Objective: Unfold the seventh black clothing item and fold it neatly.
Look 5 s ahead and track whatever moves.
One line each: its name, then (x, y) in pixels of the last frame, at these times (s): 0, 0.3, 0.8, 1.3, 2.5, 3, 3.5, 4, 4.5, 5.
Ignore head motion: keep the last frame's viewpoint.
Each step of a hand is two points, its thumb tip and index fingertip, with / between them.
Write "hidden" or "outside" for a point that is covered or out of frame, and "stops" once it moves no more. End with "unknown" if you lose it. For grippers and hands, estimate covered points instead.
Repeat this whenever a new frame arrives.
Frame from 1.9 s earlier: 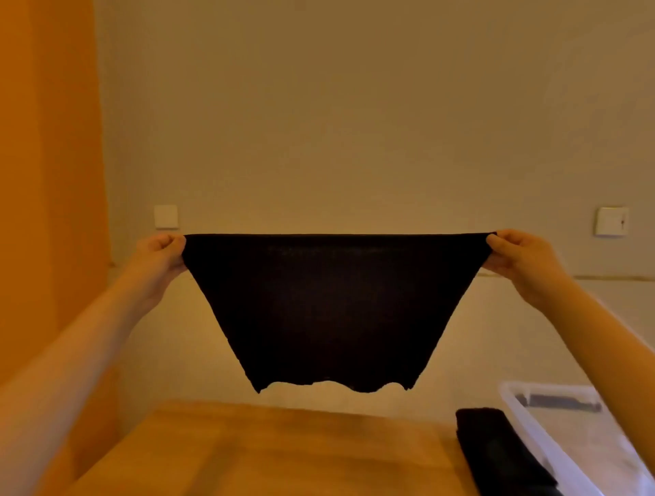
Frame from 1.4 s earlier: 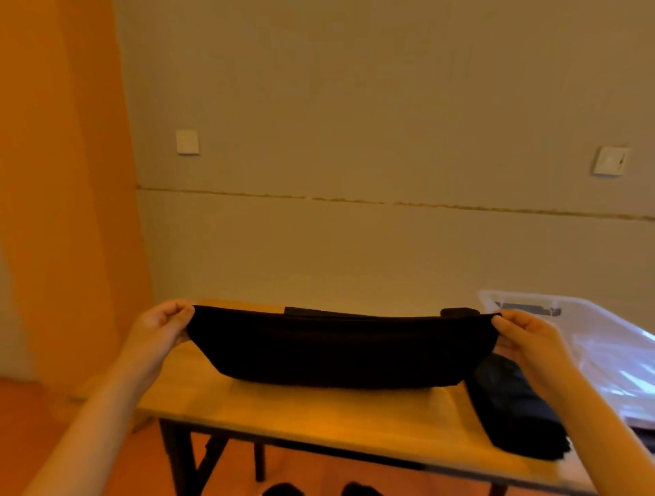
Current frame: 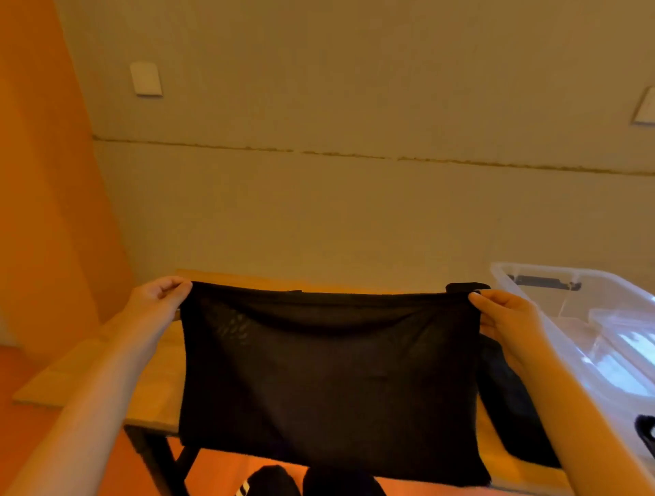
black garment with small logo: (333, 380) (328, 338) (326, 348) (323, 347) (323, 382) (326, 316) (320, 335) (321, 361) (320, 342) (320, 338)
left hand: (190, 280)/(202, 288) (240, 253)/(244, 259) (274, 319)/(268, 300) (266, 349)/(256, 322) (169, 430)/(205, 406) (183, 229)/(193, 238) (192, 202)/(199, 225) (252, 280)/(251, 290) (258, 324)/(249, 305) (225, 374)/(212, 353)
right hand: (468, 295)/(465, 295) (424, 266)/(423, 273) (374, 330)/(385, 311) (369, 359)/(378, 334) (458, 475)/(438, 447) (472, 257)/(464, 264) (455, 236)/(451, 245) (400, 290)/(399, 297) (407, 336)/(427, 324) (417, 366)/(425, 344)

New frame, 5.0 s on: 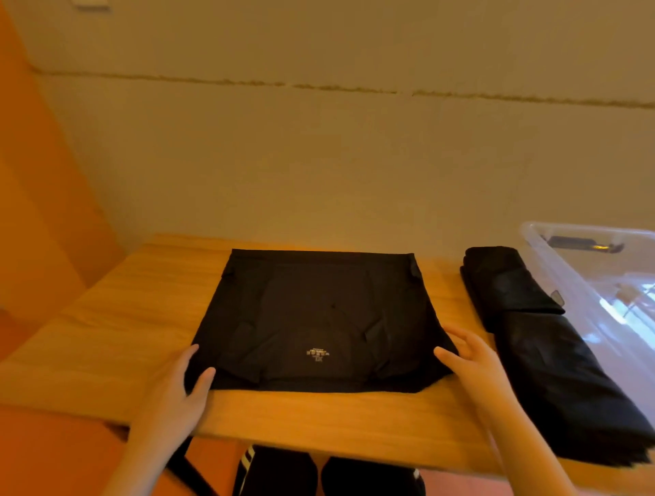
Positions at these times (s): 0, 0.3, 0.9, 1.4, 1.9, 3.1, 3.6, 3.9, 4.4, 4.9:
black garment with small logo: (322, 319) (325, 320) (329, 348) (335, 374) (335, 328) (333, 321) (331, 320) (327, 319) (339, 325) (353, 335)
left hand: (213, 364)/(197, 338) (234, 375)/(230, 338) (226, 441)/(225, 393) (197, 404)/(204, 427) (238, 277)/(242, 287) (236, 272)/(235, 274) (232, 273)/(225, 270) (288, 300)/(257, 282) (299, 277)/(270, 256) (309, 284)/(300, 255)
right hand: (436, 350)/(445, 324) (427, 358)/(438, 318) (425, 477)/(409, 380) (444, 433)/(435, 416) (428, 295)/(439, 294) (436, 286)/(439, 295) (445, 290)/(440, 284) (366, 311)/(369, 285) (392, 314)/(408, 289) (396, 400)/(399, 347)

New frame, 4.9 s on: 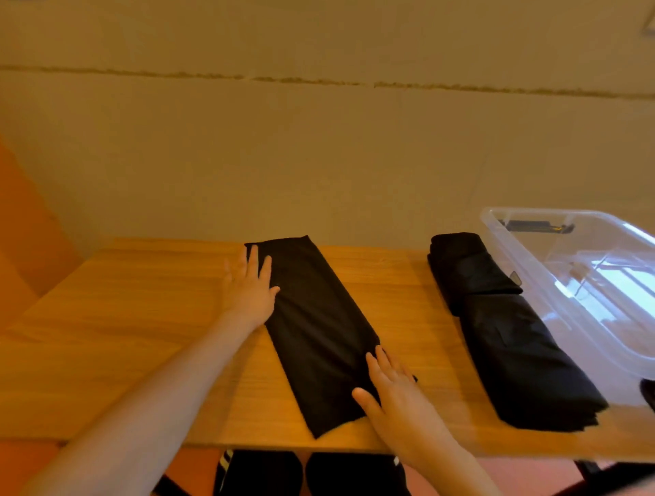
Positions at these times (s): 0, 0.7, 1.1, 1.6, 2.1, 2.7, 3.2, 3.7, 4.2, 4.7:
black garment with small logo: (322, 329) (319, 344) (325, 357) (332, 381) (328, 367) (323, 343) (324, 345) (325, 355) (323, 341) (319, 350)
left hand: (278, 281)/(267, 252) (312, 441)/(324, 434) (317, 440)/(322, 438) (296, 380)/(291, 375) (286, 293)/(290, 298) (285, 277)/(285, 278) (280, 274)/(286, 274) (301, 283)/(300, 270) (300, 341)/(294, 299) (297, 392)/(299, 393)
right hand: (362, 391)/(368, 338) (378, 444)/(371, 420) (386, 430)/(373, 428) (402, 365)/(416, 393) (368, 299)/(360, 296) (351, 280)/(352, 280) (355, 276)/(350, 270) (334, 285)/(332, 268) (341, 315)/(346, 273) (339, 416)/(329, 386)

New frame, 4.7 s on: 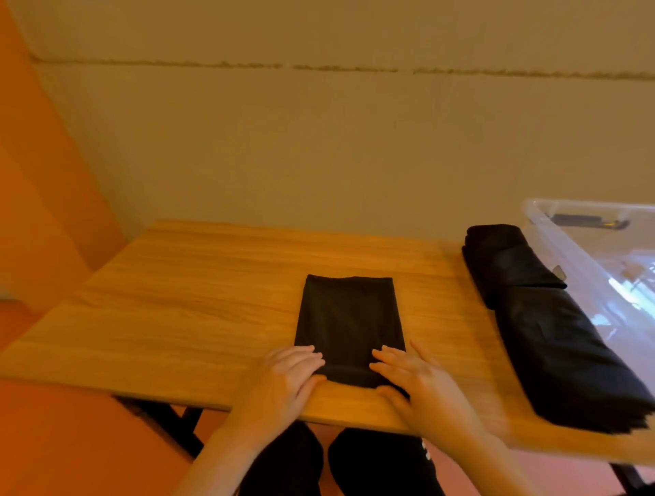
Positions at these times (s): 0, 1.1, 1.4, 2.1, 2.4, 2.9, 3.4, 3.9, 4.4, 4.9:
black garment with small logo: (350, 329) (348, 309) (353, 310) (351, 309) (358, 308) (384, 301) (385, 306) (385, 321) (383, 331) (376, 313)
left hand: (329, 366)/(329, 369) (308, 286)/(305, 285) (319, 286)/(312, 261) (310, 304)/(283, 289) (320, 302)/(304, 300) (371, 263)/(358, 240) (375, 266)/(362, 230) (383, 263)/(383, 253) (379, 258)/(350, 239) (365, 254)/(360, 260)
right hand: (369, 393)/(359, 366) (386, 286)/(389, 289) (385, 286)/(388, 270) (361, 302)/(377, 280) (366, 303)/(391, 286) (381, 288)/(424, 254) (396, 281)/(390, 268) (388, 279)/(371, 280) (377, 283)/(364, 278) (378, 291)/(374, 275)

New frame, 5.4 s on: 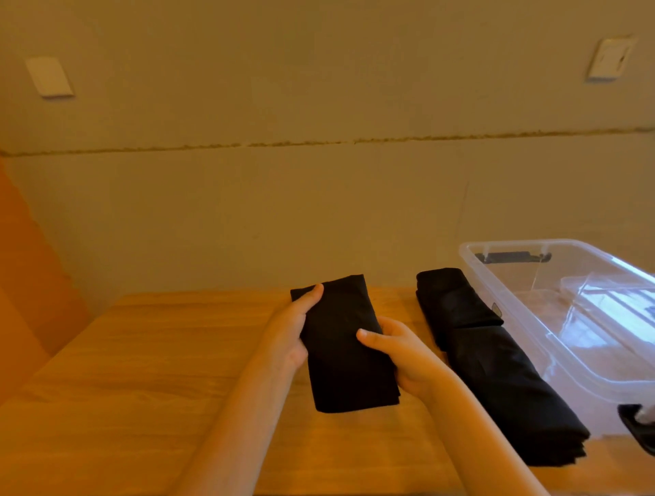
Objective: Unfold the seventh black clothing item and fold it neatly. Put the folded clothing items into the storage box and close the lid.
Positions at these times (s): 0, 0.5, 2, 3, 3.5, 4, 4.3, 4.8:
black garment with small logo: (345, 345) (393, 266) (511, 291) (523, 278) (523, 278) hidden hidden hidden
folded black clothing bundle: (514, 394) (514, 394) (514, 394) (496, 380) (478, 330) (548, 214) (570, 238) (526, 273)
left hand: (330, 285)/(329, 290) (377, 228)/(374, 239) (476, 313)/(448, 291) (484, 353)/(471, 378) (463, 317)/(463, 320) (530, 206)/(525, 212) (551, 229)/(541, 238) (518, 266)/(490, 247)
right hand: (352, 335)/(345, 325) (405, 253)/(397, 252) (497, 279)/(495, 277) (505, 377)/(505, 351) (468, 315)/(473, 288) (590, 187)/(537, 236) (599, 216)/(557, 255) (526, 280)/(529, 270)

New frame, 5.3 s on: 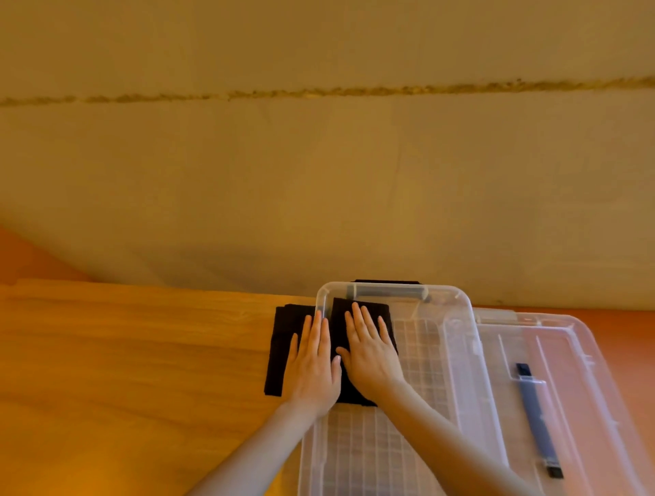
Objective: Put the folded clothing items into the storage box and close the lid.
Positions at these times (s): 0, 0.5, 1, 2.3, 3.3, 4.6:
folded black clothing bundle: (289, 346) (289, 346) (298, 353) (416, 351) (421, 364) (420, 366)
left hand: (340, 347)/(322, 313) (288, 355)/(261, 338) (304, 356)/(281, 353) (407, 333)/(397, 326) (380, 351)/(367, 317) (390, 342)/(382, 300)
right hand: (340, 346)/(349, 309) (331, 344)/(343, 309) (329, 365)/(341, 325) (421, 353)/(429, 335) (394, 346)/(406, 316) (429, 334)/(447, 297)

